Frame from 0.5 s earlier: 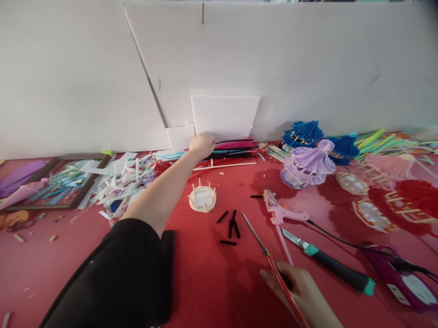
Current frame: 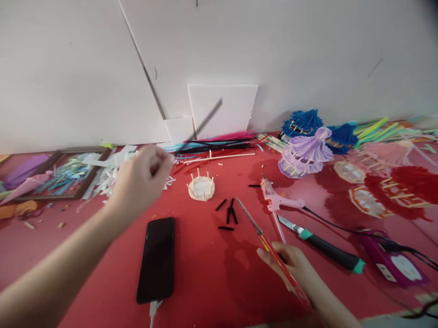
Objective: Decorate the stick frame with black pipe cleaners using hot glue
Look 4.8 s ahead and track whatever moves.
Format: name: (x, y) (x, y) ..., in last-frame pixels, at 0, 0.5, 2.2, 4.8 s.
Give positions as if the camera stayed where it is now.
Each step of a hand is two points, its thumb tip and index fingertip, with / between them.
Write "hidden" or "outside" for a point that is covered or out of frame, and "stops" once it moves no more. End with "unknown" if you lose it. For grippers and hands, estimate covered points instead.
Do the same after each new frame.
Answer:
red and yellow scissors: (270, 251) (280, 257) hidden (273, 249)
long black pipe cleaner: hidden (205, 217) (206, 225) (215, 211)
right hand: (256, 250)/(277, 266) (267, 245)/(270, 275) unknown

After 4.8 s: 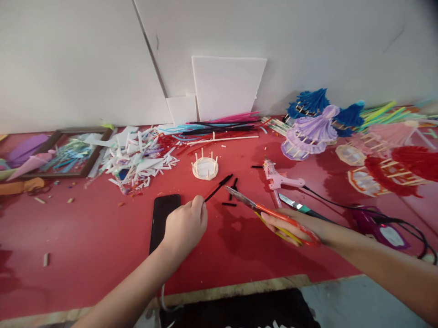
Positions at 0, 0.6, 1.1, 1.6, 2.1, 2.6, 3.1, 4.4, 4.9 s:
red and yellow scissors: (272, 217) (267, 211) (276, 194) (284, 178) (292, 164) (298, 165) (305, 166) (307, 172) (307, 172)
round wooden stick frame: (205, 168) (205, 168) (205, 168) (205, 168) (205, 168) (205, 168) (204, 168) (208, 199) (212, 195)
pink hot glue gun: (274, 177) (274, 177) (274, 177) (274, 177) (274, 177) (274, 177) (274, 177) (271, 170) (283, 188)
long black pipe cleaner: (217, 190) (218, 187) (216, 189) (204, 164) (206, 152) (207, 142) stops
left hand: (201, 206)/(200, 210) (206, 197)/(204, 202) (206, 196)/(205, 201) (190, 168)/(190, 171) (230, 124)/(227, 116) (200, 161)/(182, 145) (208, 179)/(194, 162) (207, 205)/(200, 195) (208, 210)/(201, 189)

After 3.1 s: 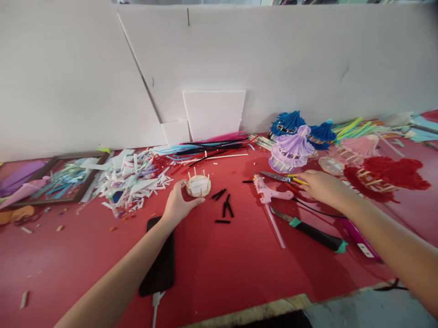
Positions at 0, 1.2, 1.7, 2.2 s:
round wooden stick frame: (198, 186) (201, 218) (205, 213) (204, 217)
pink hot glue gun: (266, 191) (258, 186) (269, 203) (268, 227)
left hand: (202, 197)/(188, 181) (199, 224)/(193, 215) (201, 229)/(194, 209) (208, 232)/(200, 212)
right hand: (297, 185)/(287, 181) (256, 213)/(249, 191) (257, 220)/(251, 212) (248, 232)/(247, 236)

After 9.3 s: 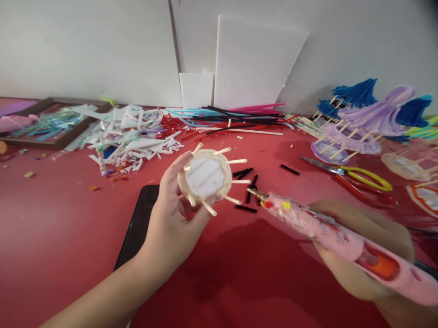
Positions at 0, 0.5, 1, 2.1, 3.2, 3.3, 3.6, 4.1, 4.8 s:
round wooden stick frame: (206, 178) (208, 178) (206, 178) (221, 176) (219, 180) (218, 180) (220, 189) (215, 191) (210, 194)
pink hot glue gun: hidden hidden (346, 214) (332, 197) (328, 199) stops
short black pipe cleaner piece: (290, 169) (290, 169) (290, 169) (290, 169) (281, 167) (275, 161) (303, 184) (275, 229) (271, 240)
left hand: (218, 197)/(195, 157) (216, 202)/(196, 159) (218, 197)/(191, 156) (225, 194)/(209, 158) (191, 177)/(206, 165) (189, 178)/(202, 166) (190, 169)/(213, 173) (197, 170)/(224, 171) (191, 171)/(224, 172)

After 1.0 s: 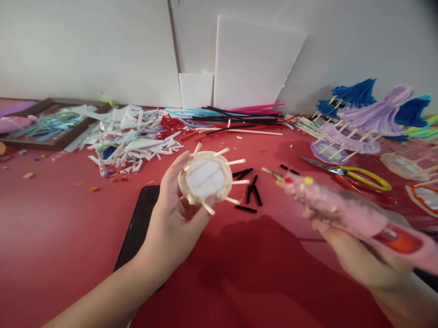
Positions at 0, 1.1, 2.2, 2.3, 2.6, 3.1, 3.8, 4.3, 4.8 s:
round wooden stick frame: (206, 179) (221, 176) (219, 180) (218, 180) (220, 189) (215, 191) (210, 194) (215, 204) (219, 207)
pink hot glue gun: (346, 214) (329, 196) (326, 198) stops
short black pipe cleaner piece: (289, 169) (289, 169) (280, 167) (275, 161) (304, 184) (275, 229) (272, 240) (280, 227) (272, 233)
left hand: (218, 197)/(191, 156) (225, 194)/(208, 158) (191, 177)/(206, 166) (189, 179)/(202, 166) (190, 170)/(213, 173) (197, 170)/(224, 171) (191, 171)/(223, 172) (189, 173)/(230, 181) (194, 170)/(234, 183)
right hand: (308, 203)/(302, 200) (336, 203)/(345, 214) (287, 169)/(289, 173) (280, 166)/(281, 168) (290, 192)/(299, 191) (267, 231)/(271, 237) (268, 240)/(281, 253) (272, 226)/(285, 236) (269, 233)/(282, 242)

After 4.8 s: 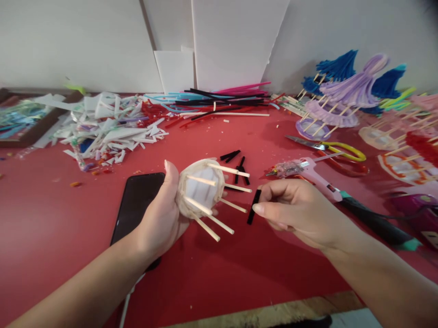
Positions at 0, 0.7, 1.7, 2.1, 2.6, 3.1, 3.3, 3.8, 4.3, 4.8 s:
left hand: (174, 154)/(217, 165) (175, 155)/(221, 167) (178, 153)/(221, 165) (173, 154)/(219, 165) (168, 158)/(216, 166) (164, 158)/(214, 167) (163, 157)/(216, 160) (161, 153)/(215, 151) (165, 158)/(220, 159) (166, 160)/(220, 164)
right hand: (251, 207)/(264, 214) (249, 204)/(265, 213) (249, 203)/(259, 206) (250, 192)/(253, 192) (256, 192)/(252, 191) (246, 199)/(254, 210) (245, 201)/(254, 210) (255, 195)/(252, 194) (253, 196)/(255, 195) (252, 194)/(259, 196)

